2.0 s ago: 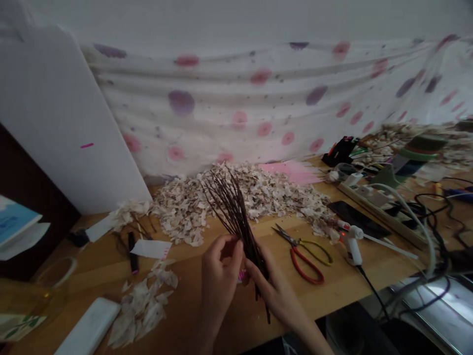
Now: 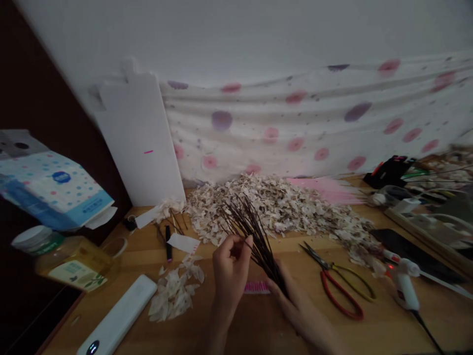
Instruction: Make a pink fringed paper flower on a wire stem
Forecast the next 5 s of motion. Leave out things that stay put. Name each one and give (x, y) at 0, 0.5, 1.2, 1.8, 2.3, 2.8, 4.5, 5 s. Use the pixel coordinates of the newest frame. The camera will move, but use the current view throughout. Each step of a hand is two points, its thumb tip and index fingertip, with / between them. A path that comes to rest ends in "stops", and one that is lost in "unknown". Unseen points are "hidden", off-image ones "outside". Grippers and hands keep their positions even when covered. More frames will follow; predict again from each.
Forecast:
bundle of brown wire stems: (262, 251) (266, 256) (261, 252) (264, 250) (259, 251) (261, 264) hidden (333, 187)
single brown wire stem: hidden hidden hidden hidden hidden (208, 223) (242, 246) (246, 283)
left hand: (249, 236)/(247, 253) (246, 232)/(242, 243) (241, 239)/(239, 239) (259, 247)/(257, 251) (252, 248)/(251, 261) (209, 212)/(208, 223) (246, 239)/(247, 246) (249, 278)/(251, 276)
right hand: (266, 277)/(258, 262) (273, 279)/(266, 272) (267, 282)/(264, 263) (265, 290)/(268, 252) (261, 286)/(254, 273) (263, 295)/(256, 285) (317, 157)/(310, 172) unknown

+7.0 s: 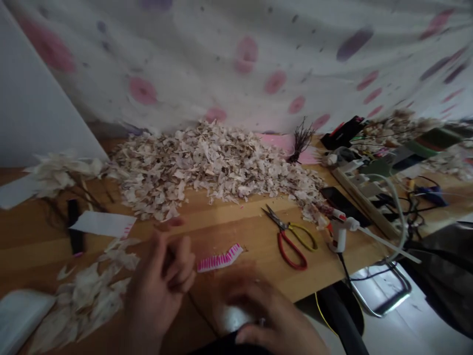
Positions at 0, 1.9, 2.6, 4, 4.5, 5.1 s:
single brown wire stem: (185, 286) (164, 309) (286, 297) (258, 286) (263, 279) (287, 220)
white hot glue gun: (342, 224) (374, 235) (377, 260) (436, 287) (443, 288) (450, 291)
left hand: (170, 233)/(181, 228) (190, 262)/(186, 257) (338, 260)/(318, 243) (288, 285)/(288, 291) (290, 281)/(291, 287) (324, 198)/(318, 197)
right hand: (230, 338)/(227, 310) (350, 230)/(342, 239) (356, 254)/(331, 261) (395, 267)/(373, 271) (404, 269)/(382, 274) (393, 273)/(397, 297)

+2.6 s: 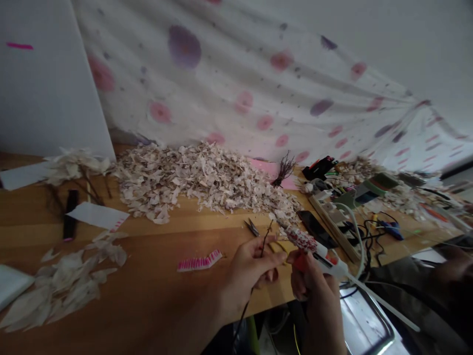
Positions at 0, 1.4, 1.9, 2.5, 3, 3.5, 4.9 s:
single brown wire stem: (251, 286) (232, 288) (237, 281) (264, 231) (277, 217) (266, 211) (285, 212)
white hot glue gun: (319, 255) (368, 265) (413, 274) (447, 285) (429, 284) (416, 278) (438, 283)
left hand: (290, 252)/(282, 245) (259, 289)/(258, 294) (261, 286)/(261, 290) (294, 214)/(290, 214) (300, 213)/(306, 209) (290, 215)/(285, 209) (302, 219)/(316, 197)
right hand: (306, 251)/(292, 262) (333, 264)/(323, 272) (342, 269)/(332, 277) (335, 272)/(340, 296) (336, 271)/(331, 272) (336, 272)/(334, 280) (342, 270)/(336, 277)

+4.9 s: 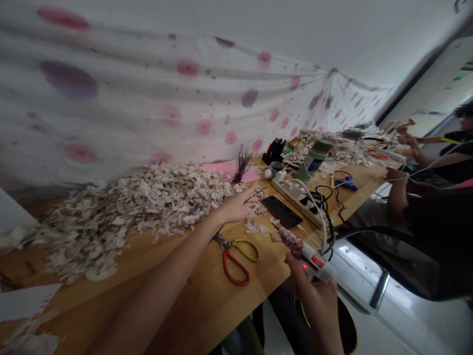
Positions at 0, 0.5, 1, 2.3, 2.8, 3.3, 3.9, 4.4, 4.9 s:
single brown wire stem: (236, 210) (247, 220) (248, 221) (237, 226) (237, 220) (233, 241) (232, 244) (214, 241) (242, 254)
white hot glue gun: (307, 254) (307, 255) (308, 254) (309, 253) (307, 248) (296, 235) (291, 233) (310, 231) (291, 232)
left hand: (252, 212)/(260, 185) (282, 233)/(284, 225) (278, 231)/(278, 228) (268, 220)/(269, 224) (254, 221)/(257, 219) (270, 231)/(274, 231) (271, 236)/(278, 240) (255, 224)/(261, 234) (278, 240)/(294, 252)
right hand: (287, 251)/(290, 258) (287, 252)/(290, 257) (288, 252)/(290, 256) (289, 253)/(295, 264) (284, 247)/(286, 249) (271, 232)/(276, 239) (261, 233)/(269, 241) (281, 227)/(290, 233) (264, 236)/(271, 233)

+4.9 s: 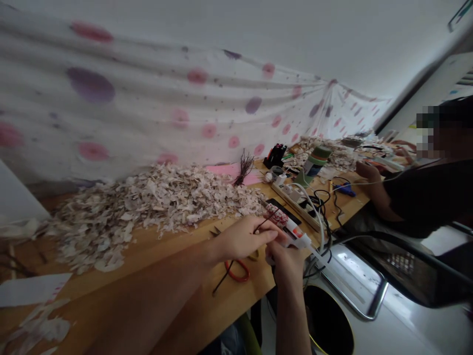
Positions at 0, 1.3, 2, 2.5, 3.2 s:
single brown wire stem: (244, 248) (215, 229) (212, 234) (198, 239) (191, 230)
left hand: (277, 236)/(291, 247) (252, 210)/(237, 225) (247, 206)/(228, 219) (238, 213)/(218, 224) (209, 183)/(198, 197)
right hand: (265, 233)/(271, 231) (280, 229)/(284, 233) (265, 265)/(274, 261) (231, 223)/(231, 237) (305, 264)/(298, 261)

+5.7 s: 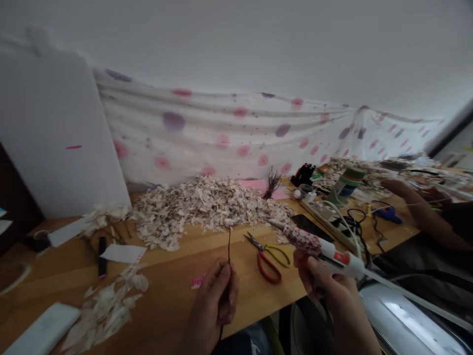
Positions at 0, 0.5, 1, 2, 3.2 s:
single brown wire stem: (225, 294) (233, 282) (243, 281) (245, 283) (250, 287)
white hot glue gun: (327, 253) (328, 265) (329, 266) (324, 270) (331, 270)
left hand: (235, 264)/(231, 281) (245, 256)/(243, 273) (257, 258)/(253, 271) (253, 258)/(253, 276) (255, 273)/(260, 289)
right hand: (306, 253)/(297, 266) (301, 266)/(294, 277) (301, 262)/(301, 279) (289, 270)/(302, 289) (305, 275)/(300, 288)

